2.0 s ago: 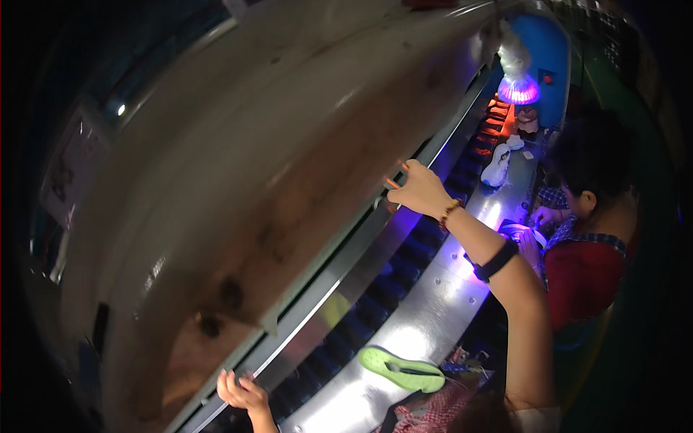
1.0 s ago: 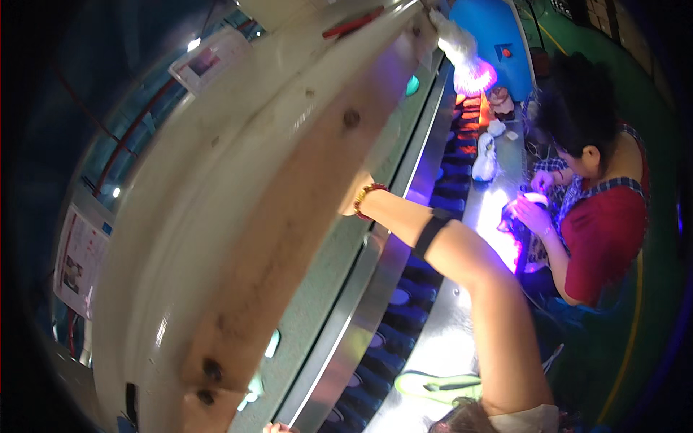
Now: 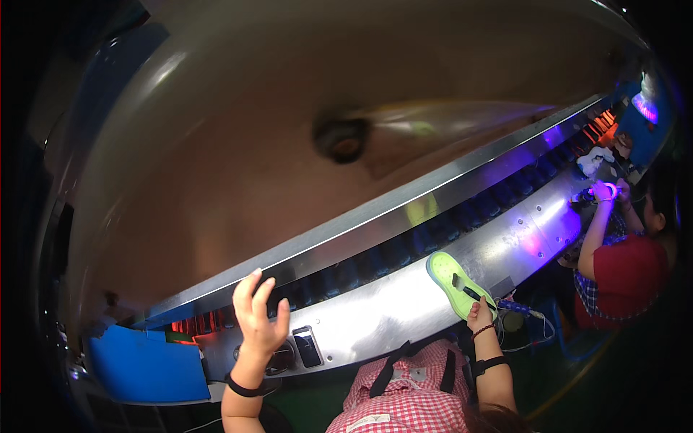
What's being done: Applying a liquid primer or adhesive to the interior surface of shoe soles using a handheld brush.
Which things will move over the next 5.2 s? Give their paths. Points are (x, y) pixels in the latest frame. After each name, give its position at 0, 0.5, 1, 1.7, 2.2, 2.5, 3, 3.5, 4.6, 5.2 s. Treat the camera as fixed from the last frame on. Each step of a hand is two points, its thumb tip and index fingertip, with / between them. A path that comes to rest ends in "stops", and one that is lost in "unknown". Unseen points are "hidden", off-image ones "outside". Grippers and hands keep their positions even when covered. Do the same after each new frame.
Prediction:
black-handled glue brush with feed tube: (470, 292) (477, 292) (467, 295) (470, 296) (469, 299) (475, 297) (477, 293) (482, 291) (482, 301) (445, 307)
light turquoise shoe sole: hidden hidden hidden hidden hidden hidden (328, 187) (310, 264) (387, 333) (415, 331)
left hand: (281, 302)/(270, 280) (285, 217)/(271, 197) (262, 230)/(245, 217) (285, 232)/(257, 215) (318, 180)/(297, 171) (365, 152)/(345, 143) (333, 195)/(319, 193) (299, 300)/(295, 283) (348, 321)/(394, 314) (377, 309)/(424, 304)
right hand: (484, 295)/(478, 303) (493, 295)/(485, 299) (471, 298)/(473, 297) (468, 297)/(470, 293) (463, 300)/(465, 292) (471, 297)/(472, 292) (477, 290)/(475, 287) (484, 285)/(479, 287) (479, 305)/(479, 296) (442, 313)/(437, 303)

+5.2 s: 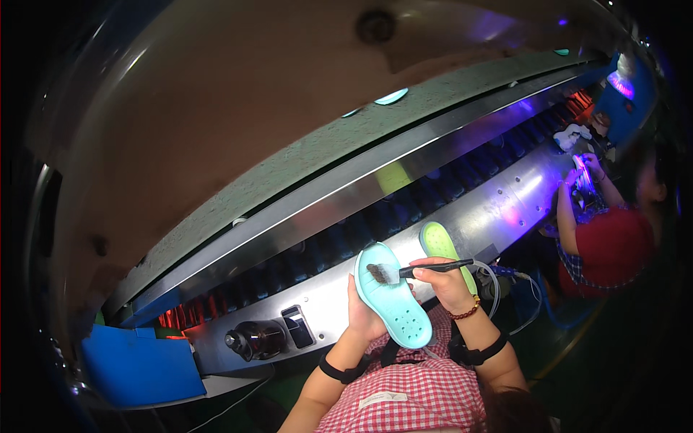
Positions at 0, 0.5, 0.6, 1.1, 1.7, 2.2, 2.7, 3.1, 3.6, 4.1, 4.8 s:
black-handled glue brush with feed tube: (420, 270) (378, 284) (376, 298) (391, 298) (402, 330) (399, 332) (397, 323) (385, 328) (379, 351) (391, 349) (397, 339)
light turquoise shoe sole: (391, 296) (371, 289) (361, 288) (373, 299) (339, 293) (309, 294) (305, 293) (317, 271) (368, 308) (343, 325) (305, 320)
left hand: (348, 274)/(398, 267) (334, 280)/(369, 264) (327, 282)/(360, 265) (327, 281)/(371, 266) (292, 288)/(341, 263) (259, 302)/(298, 260) (252, 301)/(298, 260) (291, 308)/(326, 275) (332, 316)/(358, 304) (313, 328)/(344, 319) (272, 313)/(316, 285)
right hand: (418, 274)/(411, 264) (370, 286)/(367, 275) (371, 304)/(366, 293) (383, 308)/(376, 296) (393, 333)/(382, 322) (395, 336)/(383, 325) (395, 329)/(384, 316) (380, 339)/(369, 327) (380, 364)/(360, 360) (386, 359)/(369, 356) (392, 348)/(379, 336)

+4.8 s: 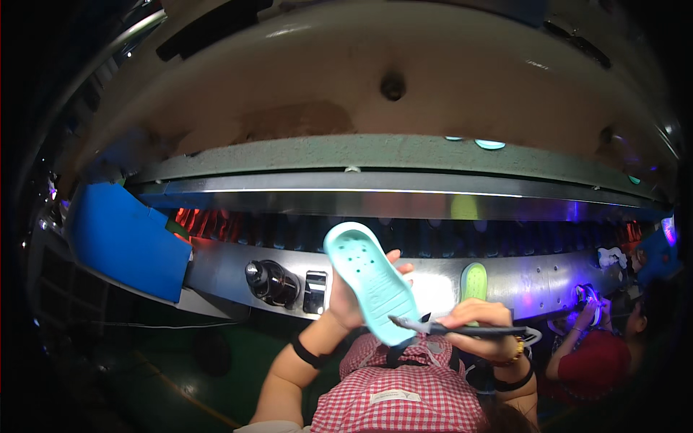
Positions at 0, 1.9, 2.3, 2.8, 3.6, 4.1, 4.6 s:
black-handled glue brush with feed tube: (457, 329) (479, 332) (470, 309) (475, 335) (493, 330) (472, 325) (484, 296)
light turquoise shoe sole: (371, 283) (430, 258) (419, 247) (458, 273) (448, 302) stops
left hand: (347, 262)/(395, 258) (402, 268)/(430, 249) (381, 261)/(416, 242) (425, 263)/(447, 263) (444, 288)/(447, 292) (423, 287)/(443, 292) (431, 291)/(446, 295)
right hand: (447, 336)/(445, 321) (471, 332)/(468, 320) (461, 320)/(457, 307) (469, 342)/(461, 334) (494, 337)/(481, 329) (466, 326)/(465, 319) (478, 297)/(480, 288)

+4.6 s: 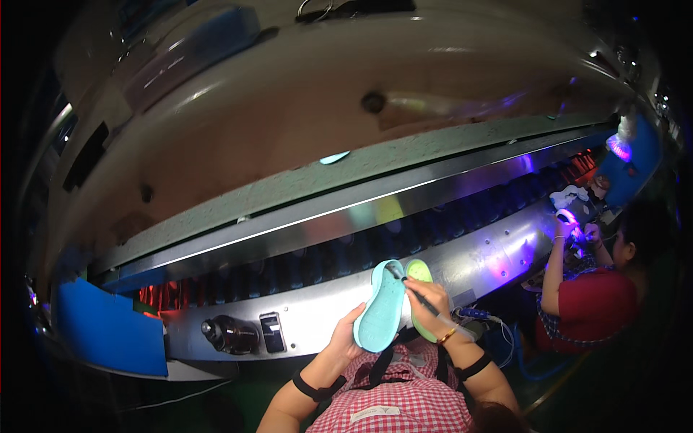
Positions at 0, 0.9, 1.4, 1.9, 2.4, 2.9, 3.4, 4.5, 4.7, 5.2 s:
black-handled glue brush with feed tube: (416, 293) (440, 299) (432, 304) (443, 311) (443, 319) (449, 320) (444, 310) (464, 295) (459, 296) (433, 291)
light turquoise shoe sole: (381, 306) (324, 330) (170, 242) hidden hidden hidden hidden hidden hidden hidden
light turquoise shoe sole: (295, 157) (295, 157) (295, 157) hidden hidden hidden hidden (305, 267) (361, 314) (405, 317)
left hand: (363, 304)/(382, 302) (305, 333)/(322, 328) (153, 261)/(171, 237) (246, 175)/(235, 159) (318, 160)/(300, 146) (331, 158)/(313, 145) (306, 146)/(291, 136) (296, 303)/(310, 273) (337, 313)/(364, 298) (364, 298)/(407, 292)
right hand: (410, 297)/(408, 288) (445, 289)/(439, 289) (439, 294)/(433, 293) (453, 304)/(446, 302) (455, 314)/(448, 310) (458, 315)/(449, 312) (455, 303)/(448, 298) (461, 296)/(461, 290) (460, 296)/(458, 289) (425, 294)/(422, 287)

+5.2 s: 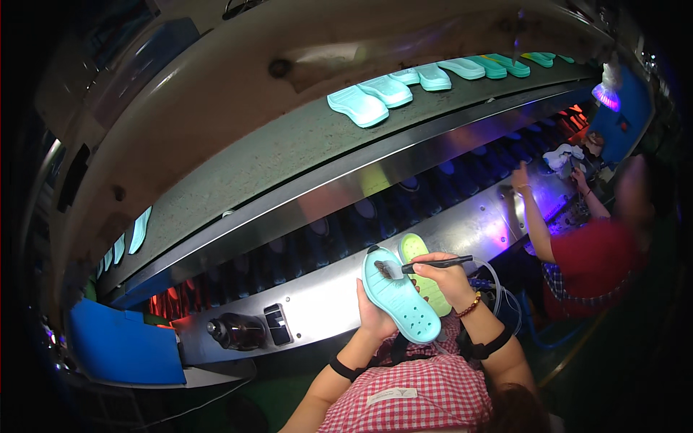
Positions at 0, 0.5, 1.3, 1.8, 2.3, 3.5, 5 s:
black-handled glue brush with feed tube: (424, 265) (422, 311) (427, 307) (428, 299) (433, 292) (456, 296) (416, 304)
light turquoise shoe sole: (398, 296) (374, 286) (364, 271) (348, 258) (357, 249) (430, 272) (364, 271)
left hand: (356, 281)/(400, 269) (333, 275)/(373, 264) (316, 268)/(364, 242) (291, 264)/(341, 226) (298, 253)/(353, 221) (405, 266)/(420, 266) (318, 266)/(366, 237)
right hand: (417, 269)/(414, 262) (413, 318)/(407, 309) (421, 315)/(415, 303) (426, 306)/(419, 294) (432, 297)/(427, 285) (454, 305)/(444, 297) (405, 311)/(399, 301)

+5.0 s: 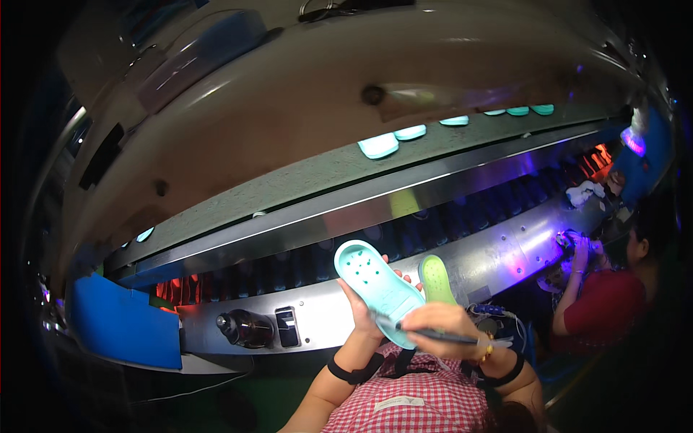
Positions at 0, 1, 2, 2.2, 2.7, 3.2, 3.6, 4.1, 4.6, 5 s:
black-handled glue brush with feed tube: (428, 331) (407, 339) (419, 351) (414, 345) (436, 328) (411, 325) (417, 312) (412, 288) (378, 341) (469, 295)
light turquoise shoe sole: (381, 292) (360, 266) (399, 301) (397, 311) (383, 303) (393, 294) (387, 294) (385, 300) (374, 293) (365, 302)
left hand: (336, 281)/(387, 259) (330, 282)/(354, 258) (371, 287)/(395, 287) (380, 297)/(396, 298) (365, 292)/(382, 292) (364, 287)/(393, 291) (364, 291)/(390, 291) (369, 297)/(390, 295) (355, 294)/(373, 291) (341, 300)/(361, 293)
right hand: (416, 336)/(412, 326) (399, 341)/(394, 330) (416, 358)/(400, 355) (417, 352)/(400, 351) (434, 334)/(420, 327) (406, 327)/(399, 318) (411, 312)/(408, 305) (406, 292)/(407, 281) (378, 349)/(374, 334) (493, 290)/(473, 286)

